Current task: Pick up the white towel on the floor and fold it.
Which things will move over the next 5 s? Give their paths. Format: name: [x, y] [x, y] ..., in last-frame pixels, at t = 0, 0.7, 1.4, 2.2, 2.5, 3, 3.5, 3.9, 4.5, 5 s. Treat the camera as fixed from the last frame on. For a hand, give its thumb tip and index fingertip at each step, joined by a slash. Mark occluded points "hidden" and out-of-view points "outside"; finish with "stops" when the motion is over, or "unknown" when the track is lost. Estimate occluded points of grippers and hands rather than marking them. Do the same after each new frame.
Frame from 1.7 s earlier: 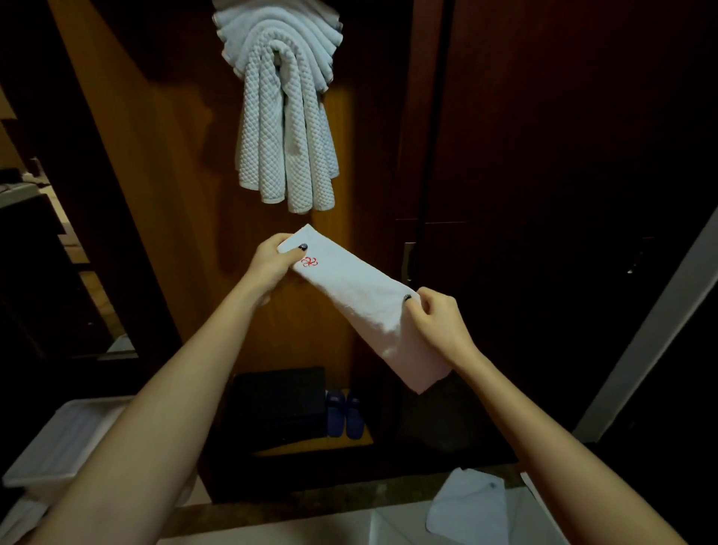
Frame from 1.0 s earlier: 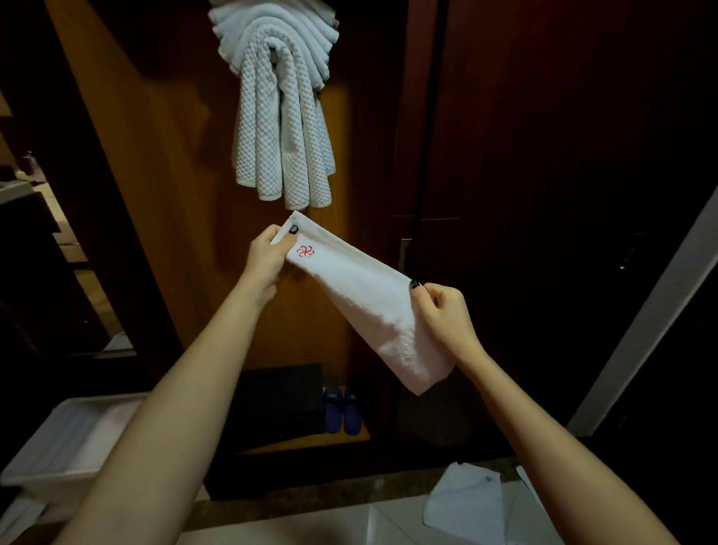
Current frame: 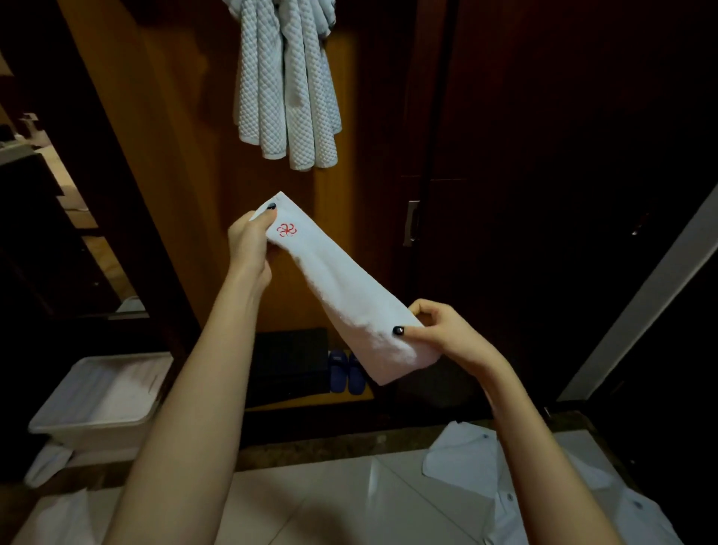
white towel with red flower: [348, 290] [339, 318] [342, 277] [331, 253] [336, 255] [356, 275] [334, 267] [300, 144] outside outside
left hand: [274, 216]/[278, 215] [264, 258]/[268, 253] [314, 192]/[332, 195] [305, 148]/[319, 146] [298, 159]/[307, 154] [282, 222]/[279, 224] [253, 236]/[258, 232] [203, 128]/[208, 128] outside outside
right hand: [391, 329]/[403, 329] [413, 351]/[415, 363] [379, 339]/[360, 338] [363, 326]/[342, 315] [373, 331]/[353, 330] [433, 310]/[423, 312] [416, 288]/[412, 285] [398, 142]/[392, 153] outside outside

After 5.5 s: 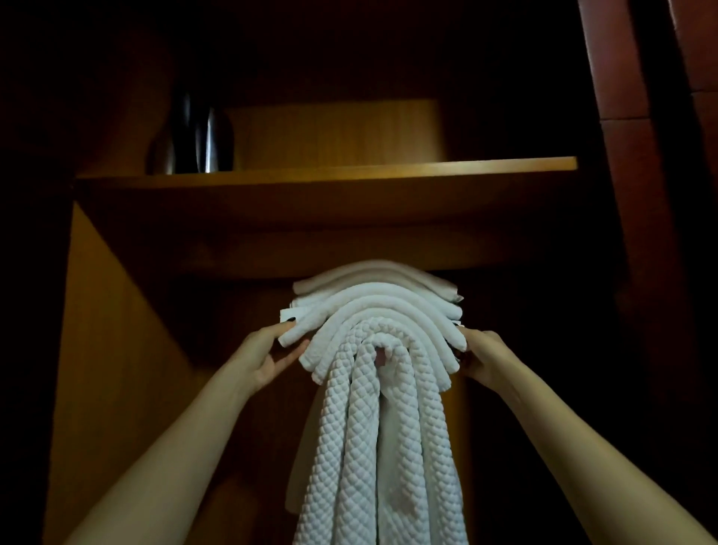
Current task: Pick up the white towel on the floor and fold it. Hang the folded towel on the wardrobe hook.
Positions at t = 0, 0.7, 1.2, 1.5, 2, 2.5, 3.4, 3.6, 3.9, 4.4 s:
white towel with red flower: [372, 290] [377, 293] [381, 304] hidden hidden hidden hidden hidden hidden hidden
left hand: [300, 328]/[304, 324] [362, 319]/[357, 297] [444, 520]/[425, 449] outside unknown
right hand: [443, 337]/[443, 343] [411, 323]/[412, 307] [519, 513]/[525, 454] outside unknown

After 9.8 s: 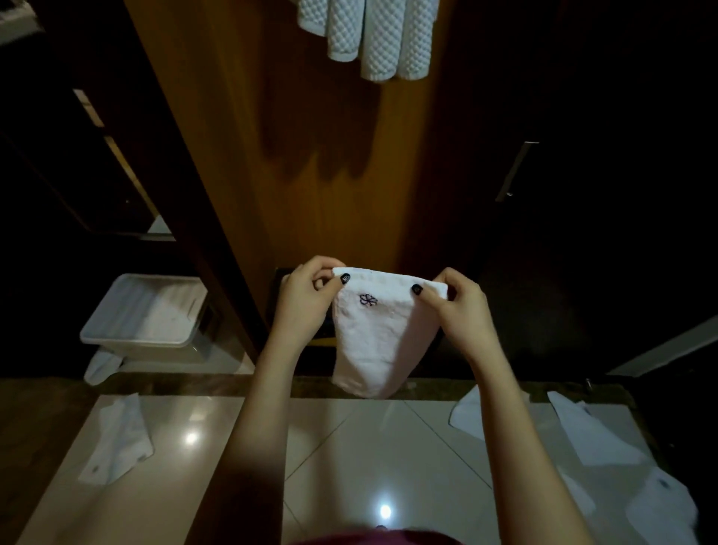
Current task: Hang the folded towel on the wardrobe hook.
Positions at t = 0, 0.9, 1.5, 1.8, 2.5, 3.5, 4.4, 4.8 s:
white towel with purple flower: [379, 331] [431, 333] [446, 328] [457, 318] [472, 217] [503, 223] [506, 246] [532, 270]
left hand: [342, 275]/[346, 270] [430, 273]/[437, 260] [453, 271]/[454, 249] [445, 243]/[431, 225] [452, 247]/[442, 249] [491, 257]/[483, 243] [422, 271]/[430, 279] [490, 313]/[497, 318]
right hand: [416, 285]/[432, 300] [458, 293]/[459, 291] [470, 292]/[484, 297] [468, 251]/[481, 237] [516, 119]/[530, 134] [560, 106]/[550, 109] [592, 171]/[578, 169] [579, 171]/[554, 176]

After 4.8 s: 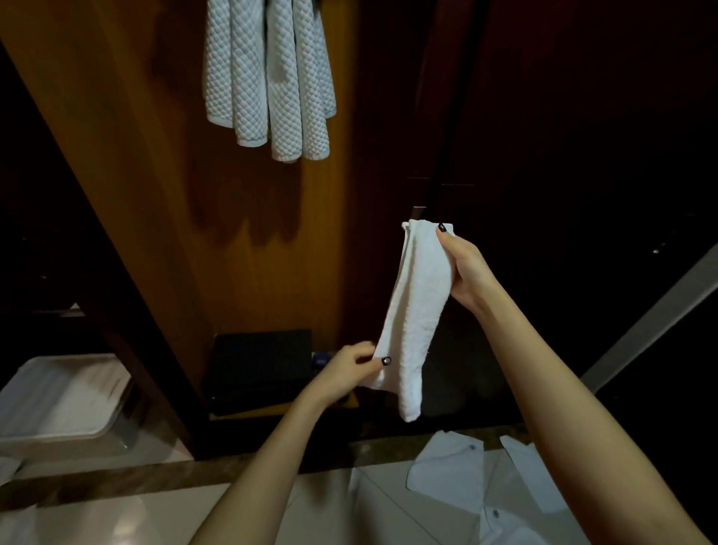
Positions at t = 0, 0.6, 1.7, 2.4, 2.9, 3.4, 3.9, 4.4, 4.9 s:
white towel with purple flower: [415, 315] [408, 325] [411, 283] [404, 300] [376, 279] [310, 73] outside outside outside
left hand: [387, 359]/[394, 363] [366, 364]/[364, 366] [361, 340]/[360, 346] [335, 320]/[343, 317] [307, 272]/[315, 264] [210, 81]/[218, 65] outside outside outside
right hand: [434, 230]/[420, 234] [444, 235]/[426, 239] [460, 218]/[451, 221] [476, 256]/[471, 258] [452, 265]/[456, 245] [411, 91]/[397, 78] outside outside outside

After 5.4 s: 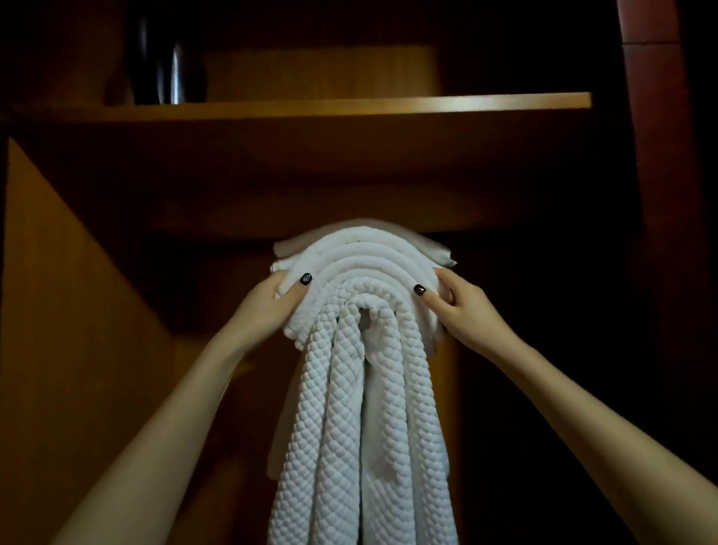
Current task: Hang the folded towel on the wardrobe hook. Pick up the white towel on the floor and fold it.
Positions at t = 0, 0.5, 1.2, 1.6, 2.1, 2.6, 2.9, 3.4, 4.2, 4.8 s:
left hand: [314, 275]/[319, 284] [411, 385]/[399, 348] unknown
right hand: [416, 285]/[414, 276] [505, 396]/[500, 349] unknown

